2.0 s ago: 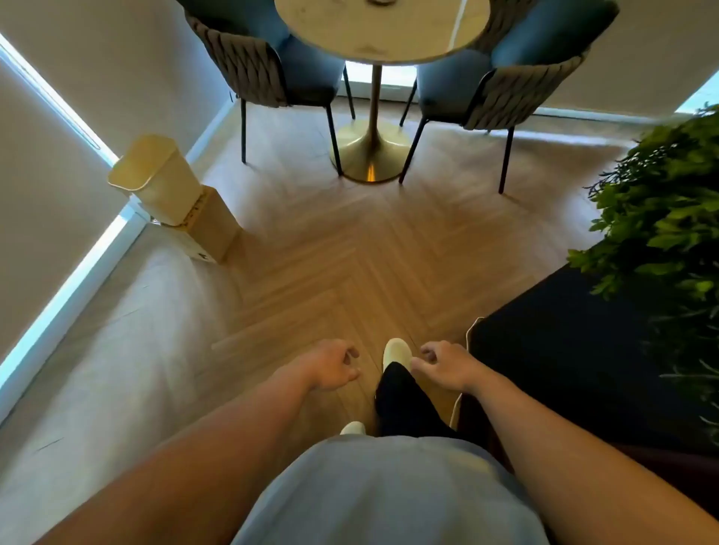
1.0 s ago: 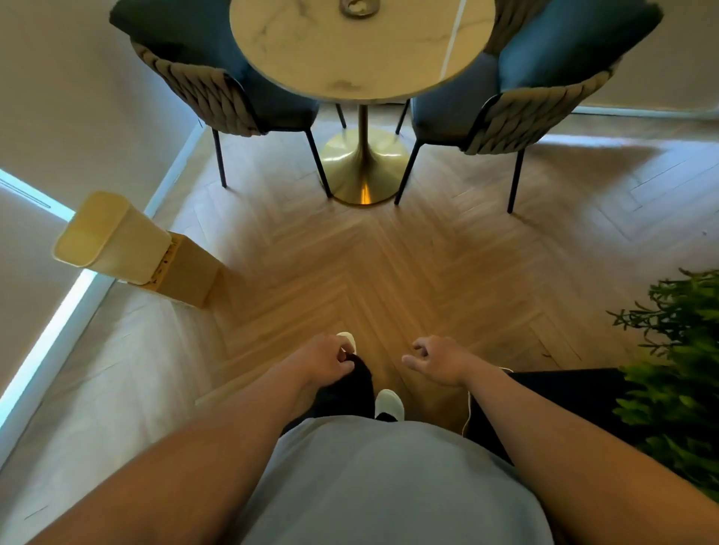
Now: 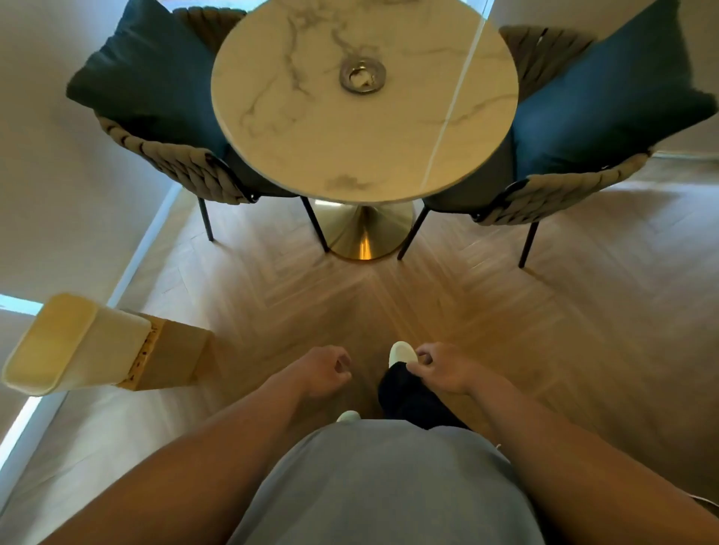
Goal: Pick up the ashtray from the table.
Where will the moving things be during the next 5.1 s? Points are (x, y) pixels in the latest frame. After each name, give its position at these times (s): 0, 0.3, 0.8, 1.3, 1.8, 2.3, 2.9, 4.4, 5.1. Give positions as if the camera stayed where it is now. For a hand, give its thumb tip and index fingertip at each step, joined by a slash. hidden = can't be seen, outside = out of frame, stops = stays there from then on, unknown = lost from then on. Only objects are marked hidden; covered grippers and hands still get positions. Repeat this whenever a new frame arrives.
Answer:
round metal ashtray: (362, 75) (362, 75) (362, 75) (362, 75) (362, 75) (362, 75) (359, 75) (357, 53) (343, 58)
left hand: (350, 373)/(350, 363) (365, 311)/(363, 304) (359, 253)/(359, 249) (324, 178)/(327, 177) (340, 137)/(338, 138) (338, 104)/(337, 102) (351, 77)/(345, 58) (343, 62)/(337, 21) (327, 65)/(323, 16)
right hand: (405, 365)/(414, 354) (419, 310)/(426, 301) (410, 247)/(419, 244) (374, 178)/(385, 179) (381, 118)/(389, 126) (389, 72)/(388, 85) (382, 68)/(380, 69) (383, 39)/(380, 47) (368, 45)/(364, 59)

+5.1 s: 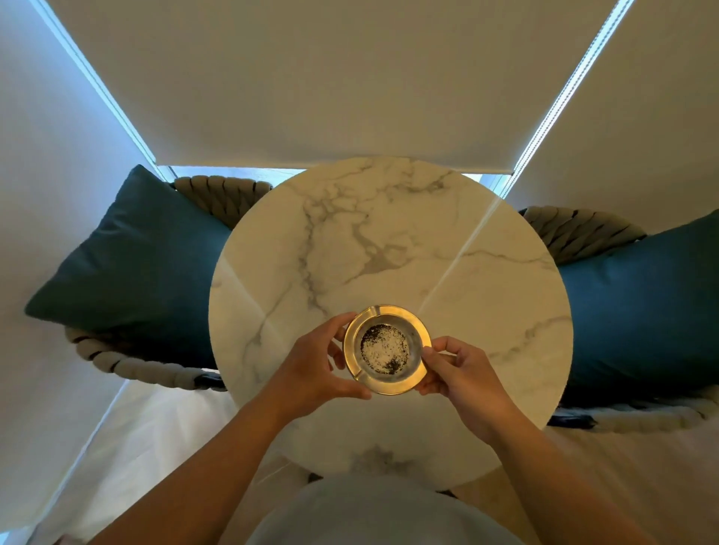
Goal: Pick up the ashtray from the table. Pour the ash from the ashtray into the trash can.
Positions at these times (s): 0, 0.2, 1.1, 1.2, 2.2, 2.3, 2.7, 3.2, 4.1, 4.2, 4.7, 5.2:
round metal ashtray: (386, 349) (394, 374) outside outside outside outside outside outside outside outside outside outside
left hand: (374, 399)/(366, 317) (394, 431)/(369, 346) outside outside outside outside outside outside outside outside outside outside
right hand: (423, 349)/(416, 357) (430, 365)/(426, 374) (308, 543)/outside outside outside outside outside outside outside outside outside outside

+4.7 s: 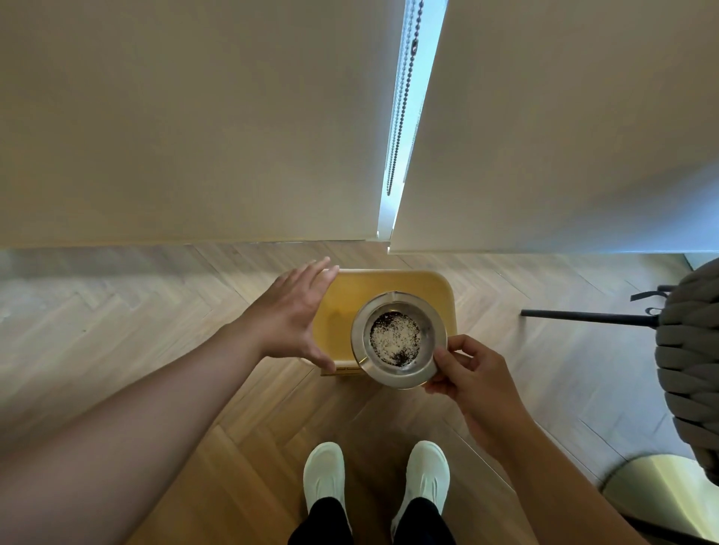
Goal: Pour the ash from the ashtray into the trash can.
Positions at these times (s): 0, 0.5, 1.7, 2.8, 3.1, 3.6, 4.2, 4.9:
round metal ashtray: (399, 339) (390, 322) (380, 306) (399, 310) (399, 301) (373, 319) (368, 328) (373, 376)
left hand: (338, 371)/(336, 264) (340, 374)/(330, 260) (337, 373)/(331, 261) (348, 370)/(335, 266) (371, 344)/(359, 278) (370, 374)/(350, 285) (363, 380)/(347, 291) (360, 473)/(342, 321)
right hand: (436, 350)/(429, 352) (423, 330)/(418, 333) (415, 336)/(413, 324) (428, 326)/(429, 327) (428, 314)/(429, 311) (405, 327)/(407, 329) (380, 384)/(390, 292) (381, 450)/(412, 316)

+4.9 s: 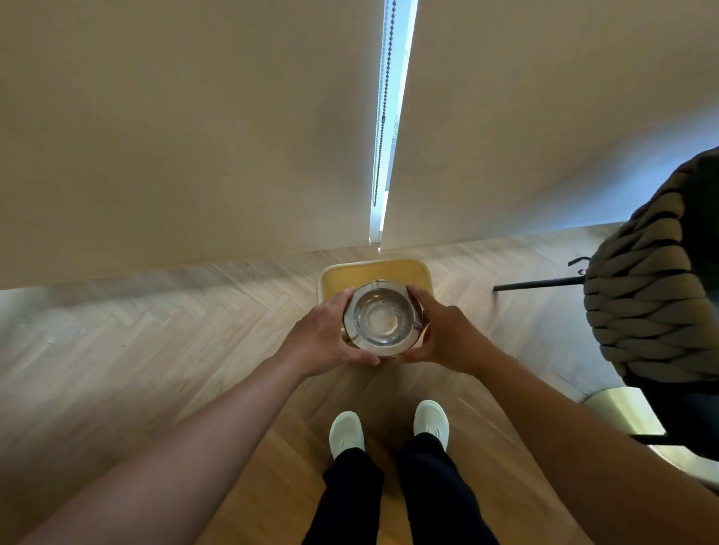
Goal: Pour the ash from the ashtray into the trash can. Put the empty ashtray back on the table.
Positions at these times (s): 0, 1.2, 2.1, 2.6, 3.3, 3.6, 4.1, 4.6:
round metal ashtray: (383, 318) hidden hidden outside outside outside outside outside

